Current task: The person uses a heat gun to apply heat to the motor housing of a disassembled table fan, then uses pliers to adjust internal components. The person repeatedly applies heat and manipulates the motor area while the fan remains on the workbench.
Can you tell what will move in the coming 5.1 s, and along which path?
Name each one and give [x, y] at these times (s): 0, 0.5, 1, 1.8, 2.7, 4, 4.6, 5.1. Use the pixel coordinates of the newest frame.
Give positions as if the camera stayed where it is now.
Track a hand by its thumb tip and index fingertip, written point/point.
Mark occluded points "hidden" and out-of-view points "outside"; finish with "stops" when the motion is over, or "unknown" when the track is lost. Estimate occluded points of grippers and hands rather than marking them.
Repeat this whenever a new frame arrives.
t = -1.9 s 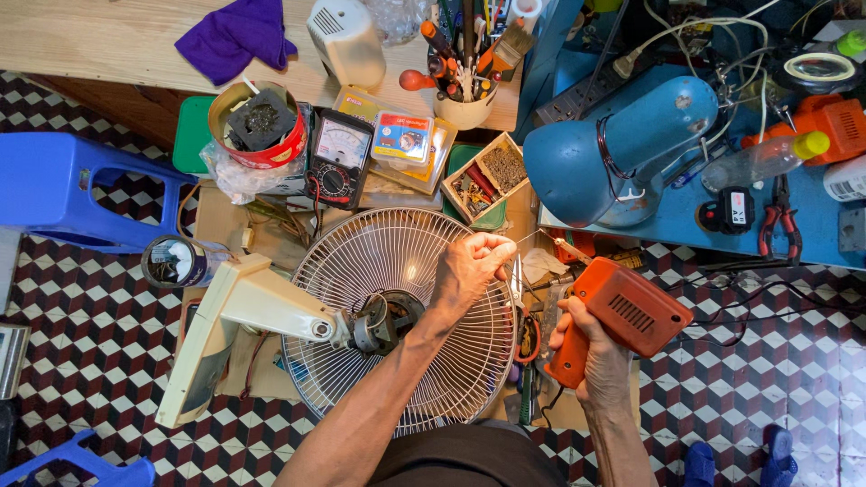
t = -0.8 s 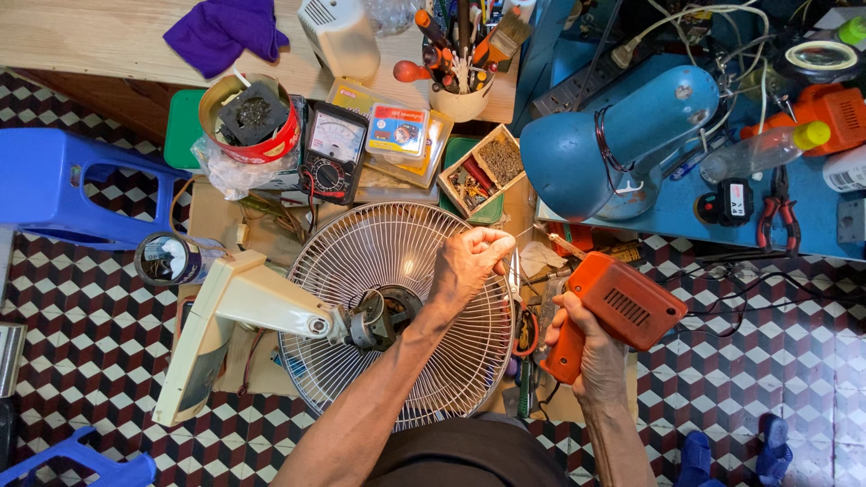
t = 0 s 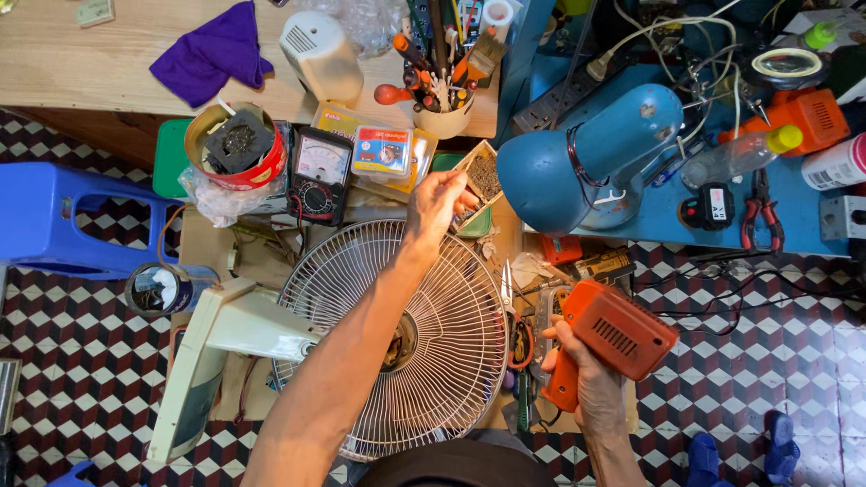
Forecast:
orange soldering gun: [613, 331] [592, 361] [591, 351] [503, 317] [520, 210] [522, 209] [524, 299] [458, 394]
blue spool of solder wire: [462, 217] [450, 191] stops
left hand: [465, 171]/[468, 172] [452, 117]/[457, 121] [417, 156]/[414, 156] [343, 311]/[356, 310] [353, 320]/[359, 323] [347, 319]/[358, 323] [350, 319]/[360, 313] [354, 322]/[366, 325]
right hand: [563, 330]/[561, 318] [550, 362]/[564, 344] [545, 358]/[556, 339] [460, 348]/[468, 335] [486, 215]/[496, 216] [485, 213]/[497, 211] [480, 311]/[484, 316] [406, 405]/[425, 395]

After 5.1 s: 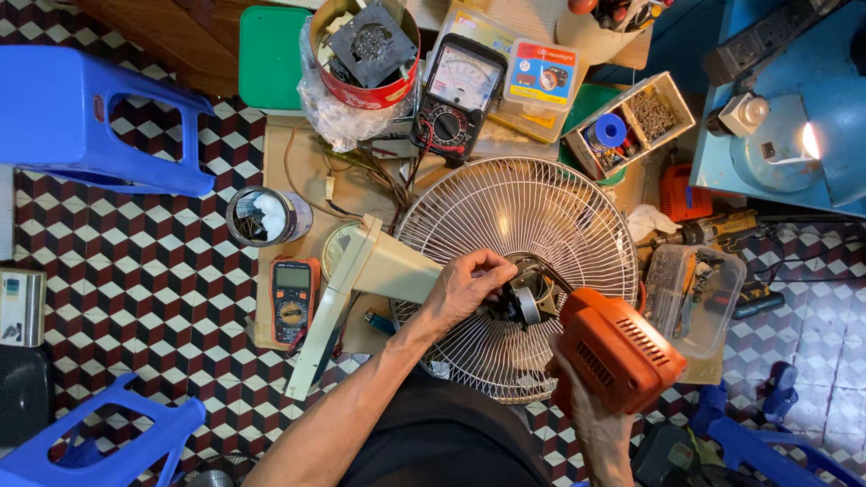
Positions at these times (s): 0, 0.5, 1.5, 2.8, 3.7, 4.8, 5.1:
orange soldering gun: [617, 349] [617, 387] [599, 387] [594, 378] stops
left hand: [511, 269]/[510, 271] [509, 282]/[507, 283] [507, 292]/[506, 288] stops
right hand: [559, 355]/[570, 345] [557, 377]/[582, 357] [547, 387]/[575, 364] [544, 382]/[592, 346] [540, 380]/[575, 344] stops

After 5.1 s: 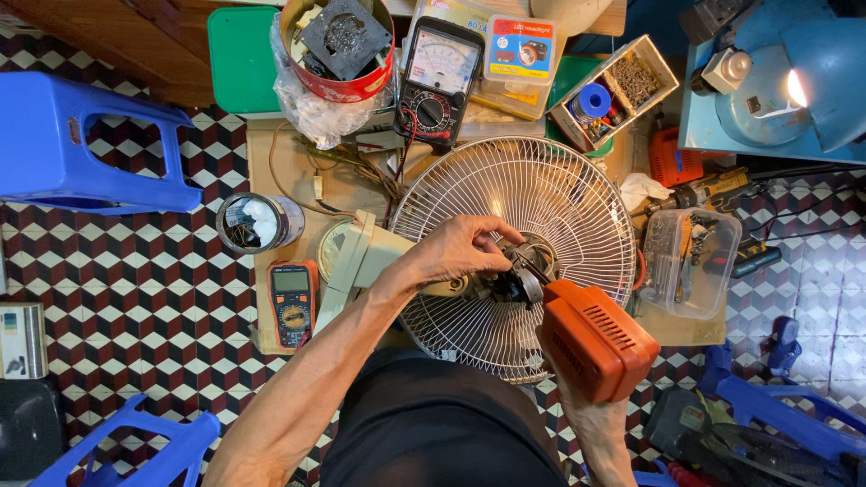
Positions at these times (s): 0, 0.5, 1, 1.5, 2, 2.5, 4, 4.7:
orange soldering gun: [597, 340] [597, 339] [599, 338] [597, 339] [620, 348] [631, 360] [735, 250] [713, 241]
left hand: [505, 268]/[516, 242] [507, 268]/[518, 242] [508, 268]/[517, 243] [507, 268]/[517, 243] [507, 267]/[516, 237] [504, 266]/[509, 231] [489, 246]/[475, 229] [489, 228]/[489, 220]
right hand: [544, 349]/[574, 313] [547, 351]/[579, 313] [546, 348]/[571, 314] [545, 351]/[580, 314] [576, 365]/[559, 340] [566, 369]/[579, 356] [737, 269]/[777, 236] [574, 189]/[553, 189]

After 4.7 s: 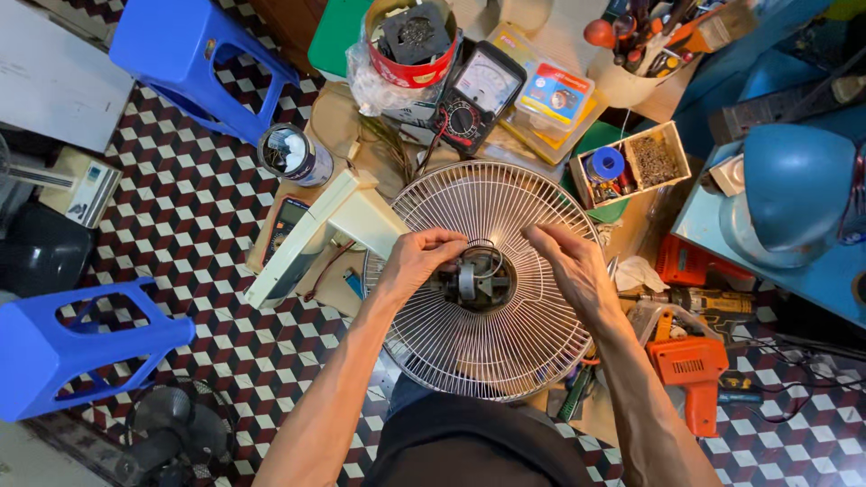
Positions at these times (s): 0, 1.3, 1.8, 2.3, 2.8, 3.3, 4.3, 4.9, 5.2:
left hand: [459, 244]/[466, 240] [466, 255]/[473, 254] [458, 257]/[467, 261] [476, 252]/[479, 250] [483, 248]/[488, 247] [448, 256]/[457, 253] [463, 257]/[467, 252] [470, 254]/[474, 249] [472, 255]/[477, 250]
right hand: [538, 235]/[530, 235] [508, 277]/[505, 282] [498, 253]/[495, 264] [502, 252]/[494, 259] [503, 251]/[498, 258] [503, 264]/[505, 269] [494, 259]/[492, 256] stops

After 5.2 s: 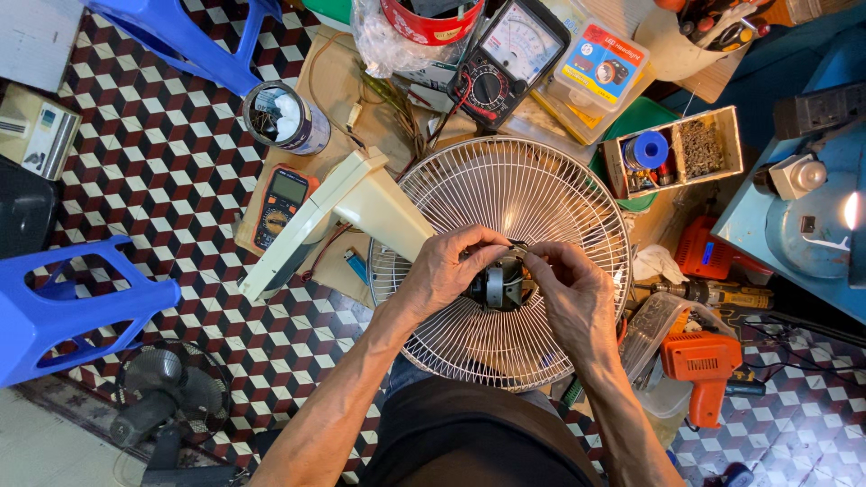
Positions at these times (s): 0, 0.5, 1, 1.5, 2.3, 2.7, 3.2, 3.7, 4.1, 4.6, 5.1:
left hand: [502, 255]/[507, 249] [474, 246]/[484, 232] [440, 256]/[437, 258] [431, 299]/[432, 353] [409, 297]/[406, 303] [402, 255]/[411, 265] [237, 325]/[250, 326] [180, 321]/[192, 329] [131, 183]/[147, 185] outside outside
right hand: [530, 265]/[526, 260] [573, 250]/[565, 244] [603, 342]/[590, 359] [613, 410]/[594, 411] [557, 364]/[560, 378] [552, 286]/[548, 284] [265, 281]/[284, 251] [209, 268]/[223, 264] [184, 235]/[245, 211] [147, 113]/[213, 107] [179, 51]/[193, 59]

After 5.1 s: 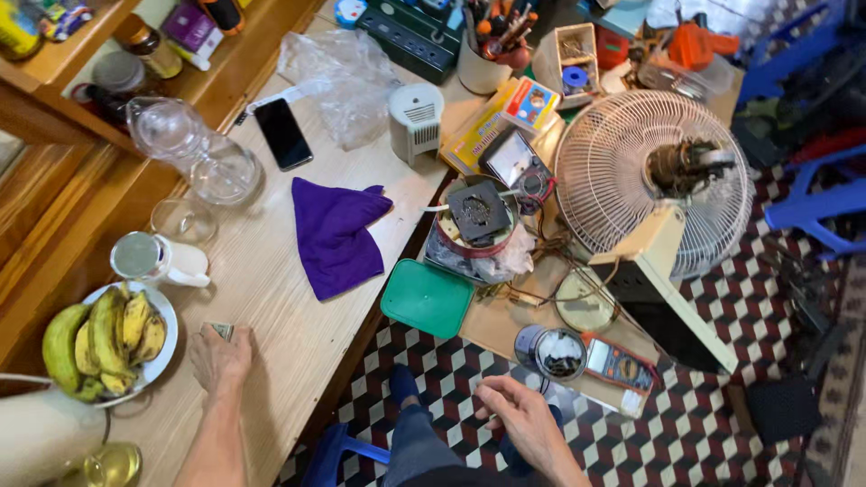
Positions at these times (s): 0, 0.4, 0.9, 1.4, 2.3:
small pale green packet: [221, 333] [219, 345] [612, 407] [822, 409] [793, 176]
left hand: [250, 310]/[192, 304] [246, 336]/[197, 335] [635, 423]/[609, 380] [819, 385]/[812, 387] [788, 164]/[777, 165]
right hand: [485, 390]/[477, 391] [490, 411]/[482, 407] [607, 458]/[588, 446] [763, 440]/[740, 433] [811, 199]/[786, 211]

